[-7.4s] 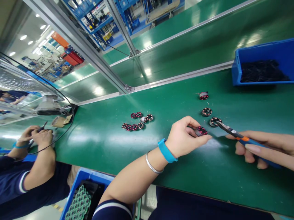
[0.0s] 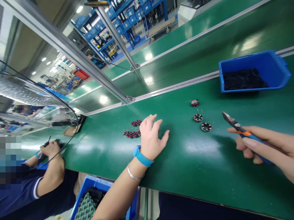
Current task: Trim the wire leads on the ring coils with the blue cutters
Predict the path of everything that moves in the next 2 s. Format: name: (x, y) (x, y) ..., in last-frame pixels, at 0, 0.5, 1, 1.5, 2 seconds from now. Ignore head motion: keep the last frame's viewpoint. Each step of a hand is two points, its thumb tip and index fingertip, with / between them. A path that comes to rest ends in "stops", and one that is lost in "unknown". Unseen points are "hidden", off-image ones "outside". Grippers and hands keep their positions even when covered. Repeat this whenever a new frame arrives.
blue-handled cutters: hidden (236, 131) (218, 139) (221, 134) (229, 133)
ring coil: (198, 118) (194, 127) (195, 145) (201, 157) (199, 152)
left hand: (166, 130)/(164, 123) (204, 134)/(195, 124) (213, 152)/(193, 144) (227, 191)/(197, 144) (223, 175)/(196, 132)

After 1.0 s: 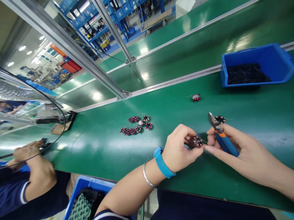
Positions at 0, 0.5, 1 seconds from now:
blue-handled cutters: (221, 134) (226, 130) (234, 128)
ring coil: (198, 142) (205, 154) (202, 149)
left hand: (215, 148)/(195, 140) (235, 188)/(198, 140) (228, 171)/(198, 128)
right hand: (203, 145)/(208, 142) (207, 143)/(209, 137) (213, 141)/(215, 135)

